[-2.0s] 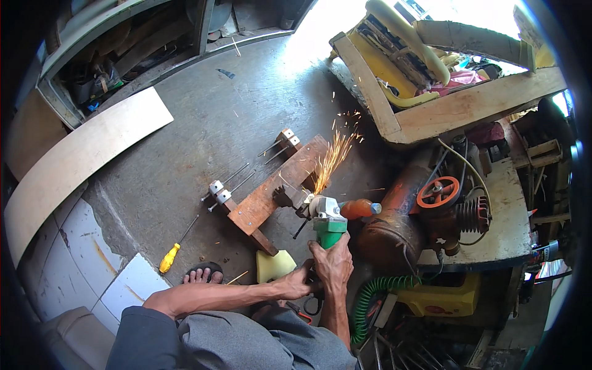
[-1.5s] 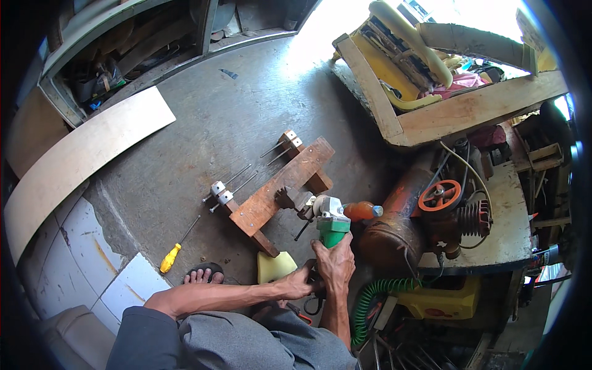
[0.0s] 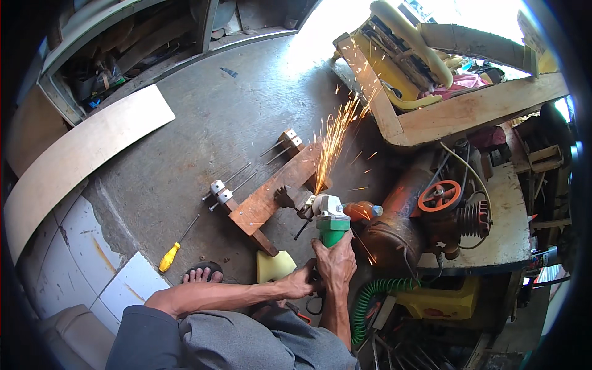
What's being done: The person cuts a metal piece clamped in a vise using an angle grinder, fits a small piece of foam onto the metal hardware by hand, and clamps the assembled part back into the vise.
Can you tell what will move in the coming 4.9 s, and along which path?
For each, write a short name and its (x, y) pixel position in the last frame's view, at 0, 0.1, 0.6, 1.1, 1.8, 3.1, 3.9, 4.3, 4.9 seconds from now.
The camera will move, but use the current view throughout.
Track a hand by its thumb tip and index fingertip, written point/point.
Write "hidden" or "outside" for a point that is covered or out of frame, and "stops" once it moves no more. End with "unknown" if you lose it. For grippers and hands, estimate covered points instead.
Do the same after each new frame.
right hand: (316, 242)/(342, 232) (317, 242)/(343, 231) (316, 242)/(344, 229) (317, 241)/(345, 230) (316, 242)/(343, 231) (316, 241)/(343, 229) (317, 240)/(342, 231) (319, 236)/(347, 226) (320, 236)/(349, 221)

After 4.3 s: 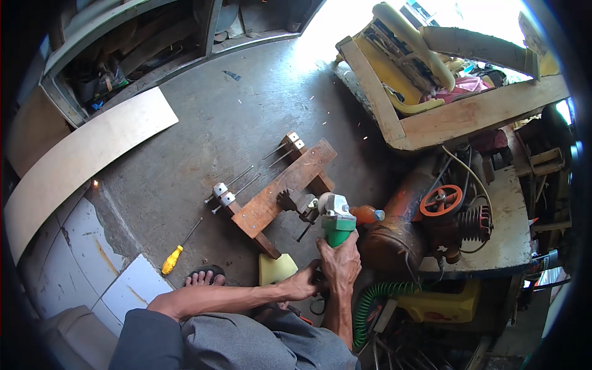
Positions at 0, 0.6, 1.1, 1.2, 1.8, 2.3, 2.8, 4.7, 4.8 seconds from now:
green angle grinder: (338, 232) (337, 231) (336, 232) (335, 232) (336, 231) (336, 231) (337, 230) (332, 266) (323, 272)
left hand: (330, 284)/(324, 268) (331, 284)/(328, 269) (331, 286)/(329, 270) (331, 286)/(329, 269) (331, 285)/(328, 268) (330, 286)/(328, 267) (332, 287)/(330, 269) (303, 304)/(302, 289) (299, 307)/(296, 288)
right hand: (322, 240)/(349, 230) (323, 240)/(352, 225) (322, 240)/(352, 225) (323, 241)/(352, 225) (323, 241)/(352, 225) (323, 240)/(353, 224) (325, 240)/(355, 223) (339, 266)/(321, 255) (319, 272)/(308, 260)

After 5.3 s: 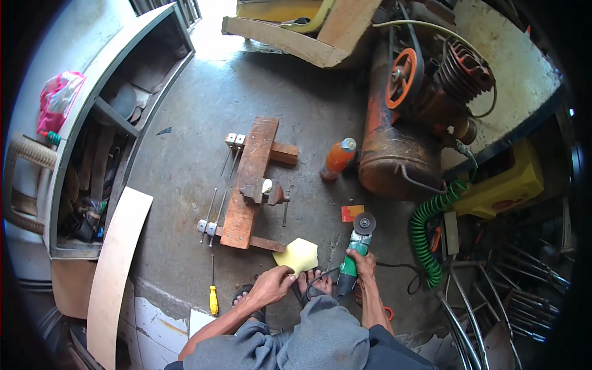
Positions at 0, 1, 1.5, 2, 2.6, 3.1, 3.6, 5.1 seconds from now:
green angle grinder: (355, 253) (368, 252) (371, 247) stops
metal vise handle: (286, 207) (286, 207) (286, 207) (288, 206) (282, 196) (292, 211) (293, 192) (294, 201)
left hand: (293, 278)/(291, 273) (288, 273)/(286, 269) (256, 241)/(243, 224) (257, 238)/(242, 218) stops
right hand: (350, 250)/(353, 251) (362, 245)/(374, 244) (294, 222)/(297, 221) (285, 222)/(288, 225) (287, 202)/(282, 198) (295, 235)/(293, 233) (292, 166)/(288, 169) (290, 195)/(293, 197)

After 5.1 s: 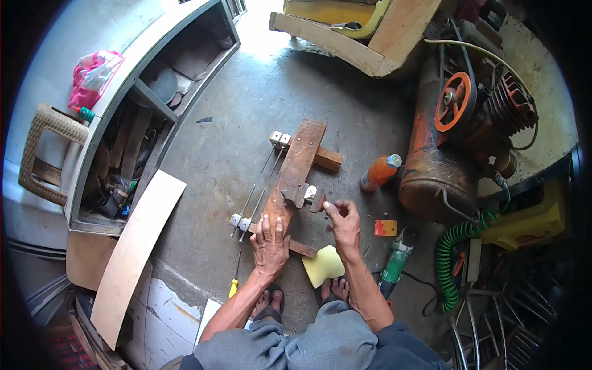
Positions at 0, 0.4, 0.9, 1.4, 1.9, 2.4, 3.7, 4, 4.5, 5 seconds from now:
small pale foam piece: (311, 192) (311, 192) (311, 192) (311, 192) (309, 193) (310, 170) (235, 260) (238, 263) (250, 264) (245, 255)
yellow foam sheet: (323, 265) (323, 265) (323, 265) (323, 265) (323, 265) (323, 265) (323, 265) (323, 265) (340, 261) (342, 252)
left hand: (287, 238)/(279, 218) (286, 238)/(278, 218) (287, 238)/(279, 218) (286, 238)/(278, 219) (305, 199)/(301, 192) (305, 166)/(302, 162) (228, 265)/(229, 264) (230, 268)/(231, 268) (238, 267)/(238, 267) (230, 256)/(230, 256)
right hand: (327, 203)/(329, 205) (321, 223)/(320, 225) (330, 193)/(329, 194) (317, 232)/(317, 229) (315, 231)/(316, 227) (319, 233)/(319, 226) (281, 284)/(271, 276) (274, 290)/(269, 285) (335, 278)/(341, 249) (395, 318)/(398, 314)

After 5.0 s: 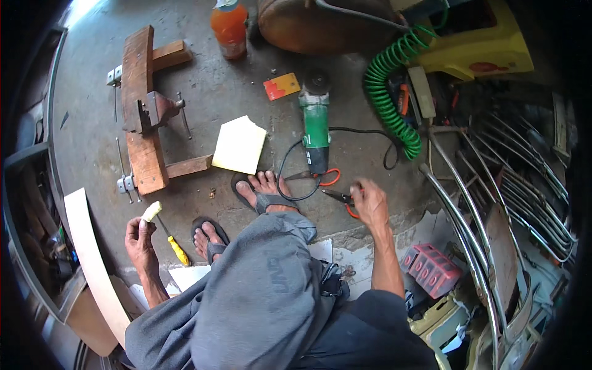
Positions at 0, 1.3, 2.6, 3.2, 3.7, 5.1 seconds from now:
small pale foam piece: (152, 211) (206, 199) hidden hidden hidden hidden
small metal hardware piece: hidden hidden (183, 189) (168, 199) (166, 199) (171, 195)
left hand: (143, 221)/(145, 220) (188, 208)/(190, 205) (185, 195)/(187, 183) (165, 207)/(165, 194) (170, 205)/(163, 196) (166, 203)/(164, 191)
right hand: (354, 188)/(356, 181) (262, 183)/(277, 165) (186, 193)/(175, 182) (173, 199)/(166, 193) (170, 198)/(163, 191) (173, 197)/(177, 198)

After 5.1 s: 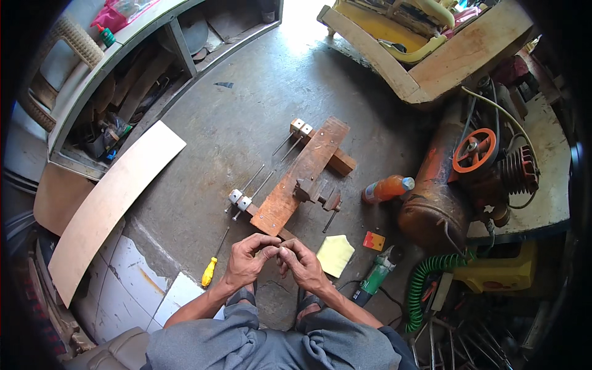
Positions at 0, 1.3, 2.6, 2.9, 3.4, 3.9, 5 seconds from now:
small pale foam piece: hidden hidden hidden hidden hidden (257, 250) (281, 242)
left hand: (276, 249)/(277, 240) (282, 244)/(284, 234) (271, 246)/(272, 238) (271, 248)/(273, 239) (274, 249)/(275, 241) (256, 253)/(252, 241) (271, 247)/(274, 243)
right hand: (282, 250)/(276, 251) (287, 249)/(281, 246) (279, 261)/(280, 247) (280, 261)/(280, 249) (279, 260)/(280, 245) (286, 250)/(286, 242) (288, 248)/(289, 240)

